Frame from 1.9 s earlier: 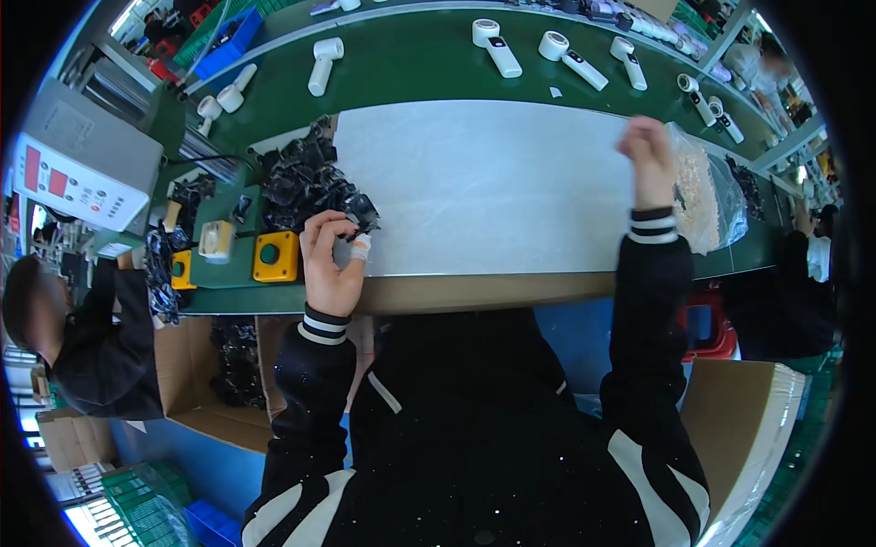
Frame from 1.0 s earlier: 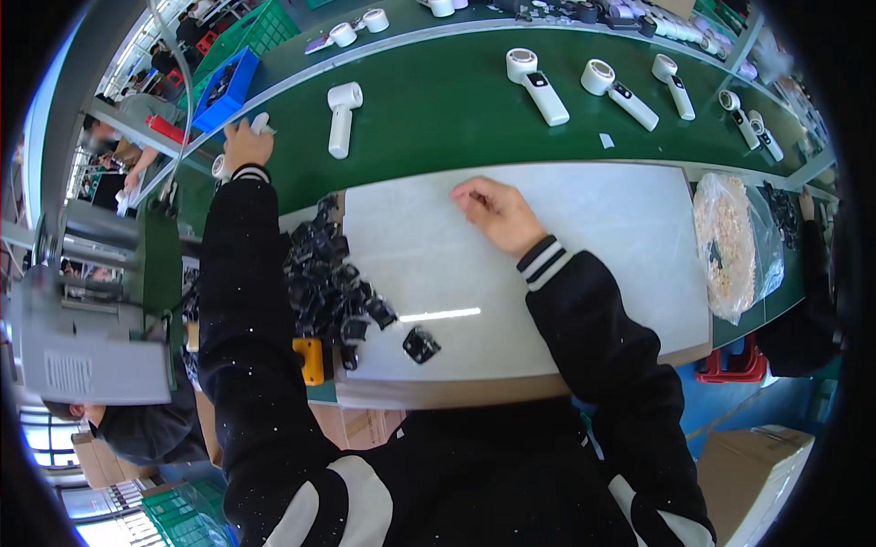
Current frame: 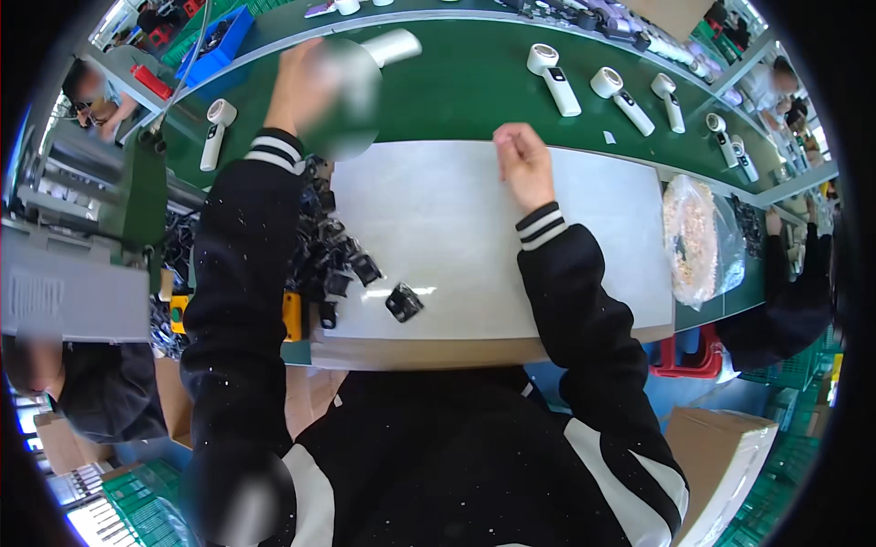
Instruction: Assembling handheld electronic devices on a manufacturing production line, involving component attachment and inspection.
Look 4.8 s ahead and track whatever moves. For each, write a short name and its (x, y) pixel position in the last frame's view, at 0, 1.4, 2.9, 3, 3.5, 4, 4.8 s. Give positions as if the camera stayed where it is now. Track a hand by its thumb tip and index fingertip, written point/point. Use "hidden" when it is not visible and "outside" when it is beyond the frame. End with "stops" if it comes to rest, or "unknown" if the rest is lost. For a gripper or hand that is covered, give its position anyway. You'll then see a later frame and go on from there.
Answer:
white handheld fan: (372, 56) (447, 203) (450, 222) (450, 224) (427, 188) (413, 193) (431, 141)
small black plastic cover: hidden (430, 193) (437, 195) (440, 194) (448, 183) (424, 168) (390, 148)
left hand: (332, 82)/(320, 44) (427, 194)/(438, 162) (421, 214)/(423, 198) (425, 217)/(427, 198) (425, 213)/(424, 178) (420, 219)/(417, 181) (415, 201)/(397, 170)
right hand: (495, 146)/(493, 147) (457, 206)/(462, 193) (461, 205)/(464, 206) (462, 206)/(461, 202) (453, 200)/(444, 177) (444, 202)/(438, 187) (437, 186)/(434, 193)

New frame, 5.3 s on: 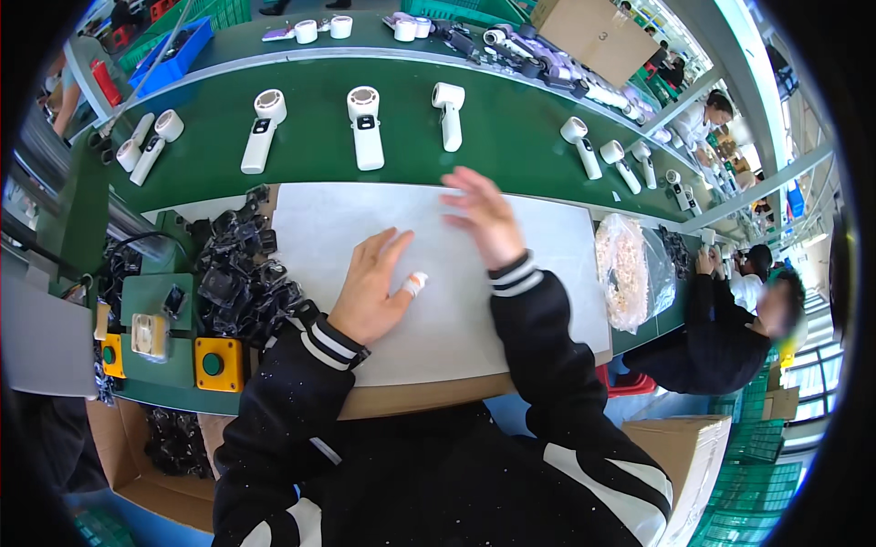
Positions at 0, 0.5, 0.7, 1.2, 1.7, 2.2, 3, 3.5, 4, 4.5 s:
white handheld fan: (134, 142) (134, 142) (134, 142) (134, 142) (134, 142) (134, 142) (134, 142) (198, 109) (224, 99) (485, 244)
small black plastic cover: hidden hidden (351, 335) (368, 292) (361, 292) (376, 277) hidden hidden hidden (399, 171)
left hand: (410, 275)/(404, 229) (383, 384)/(397, 344) (385, 394)/(397, 359) (375, 336)/(392, 303) (364, 315)/(376, 287) (370, 282)/(382, 257) (170, 120)/(154, 125) (171, 146)/(153, 144) (183, 130)/(170, 126) (362, 214)/(402, 198)
right hand: (463, 204)/(460, 173) (615, 285)/(616, 285) (608, 274)/(608, 274) (614, 273)/(615, 274) (628, 255)/(631, 257) (422, 201)/(425, 199) (427, 205)/(425, 202) (425, 201)/(425, 199) (427, 202)/(425, 199) (460, 199)/(458, 192)

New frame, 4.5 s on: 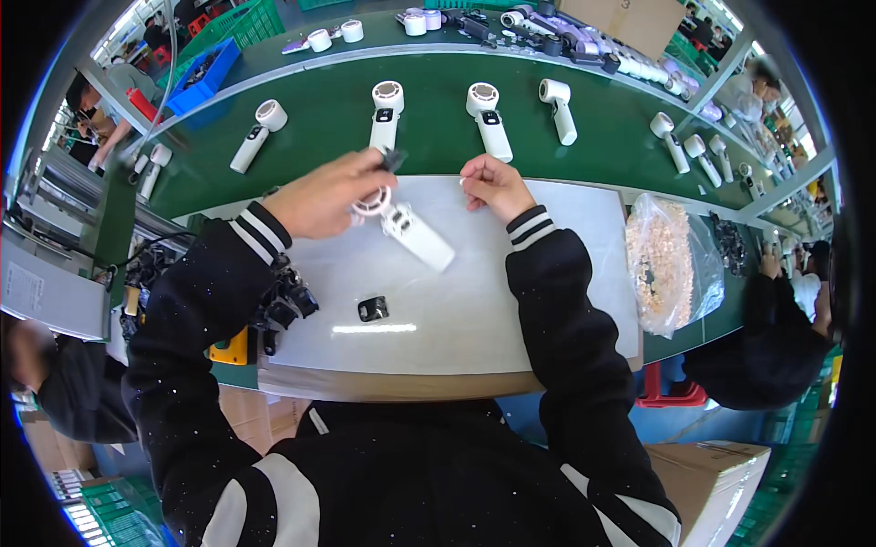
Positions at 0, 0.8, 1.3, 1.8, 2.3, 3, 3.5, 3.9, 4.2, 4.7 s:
white handheld fan: (404, 226) (390, 247) (388, 245) (395, 247) (396, 234) (398, 228) (382, 162) (280, 110) stops
small black plastic cover: (391, 161) (377, 214) (385, 229) (399, 245) (399, 234) (390, 190) (385, 164) hidden hidden hidden
left hand: (353, 207)/(390, 187) (374, 244)/(393, 205) (378, 253)/(389, 212) (377, 254)/(382, 225) (388, 253)/(389, 227) (384, 256)/(385, 230) (376, 214)/(355, 182) (394, 238)/(372, 196) (402, 245)/(383, 200) (389, 257)/(381, 215)
right hand: (463, 184)/(460, 178) (404, 248)/(401, 237) (401, 250)/(408, 245) (413, 248)/(418, 246) (411, 241)/(408, 223) (406, 240)/(394, 224) (391, 176)/(391, 183) outside unknown

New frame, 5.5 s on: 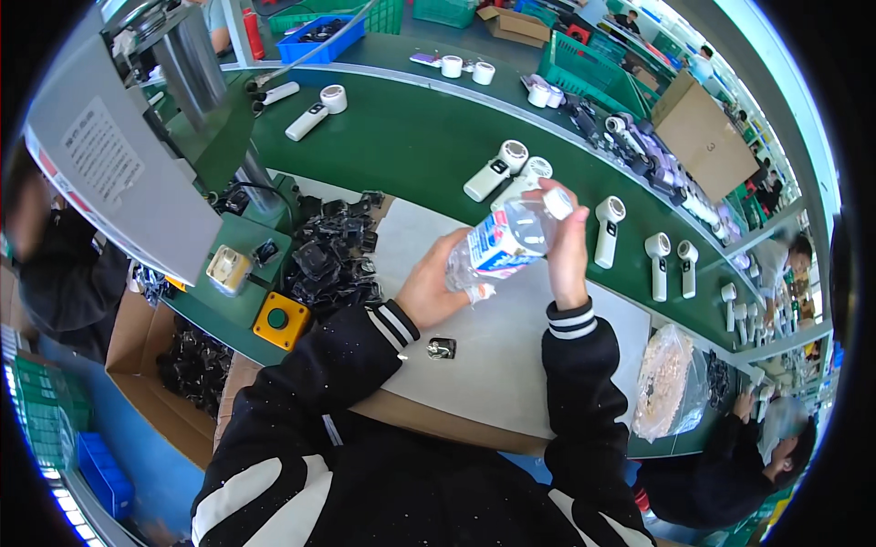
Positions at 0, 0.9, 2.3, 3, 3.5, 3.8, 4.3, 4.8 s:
clear plastic drink bottle: (506, 241) (512, 246) (406, 327) (463, 436) (458, 435) (456, 405) (459, 413) (460, 341)
left hand: (479, 291)/(468, 235) (487, 297)/(475, 241) (379, 373)/(368, 287) (420, 455)/(472, 415) (409, 404)/(455, 378) (406, 395)/(459, 360) (404, 408)/(457, 385) (401, 373)/(446, 346)
right hand: (587, 208)/(540, 183) (579, 203)/(550, 181) (456, 277)/(468, 269) (533, 391)/(539, 348) (561, 463)/(551, 420) (547, 455)/(549, 374) (561, 408)/(553, 353) (529, 269)/(500, 227)

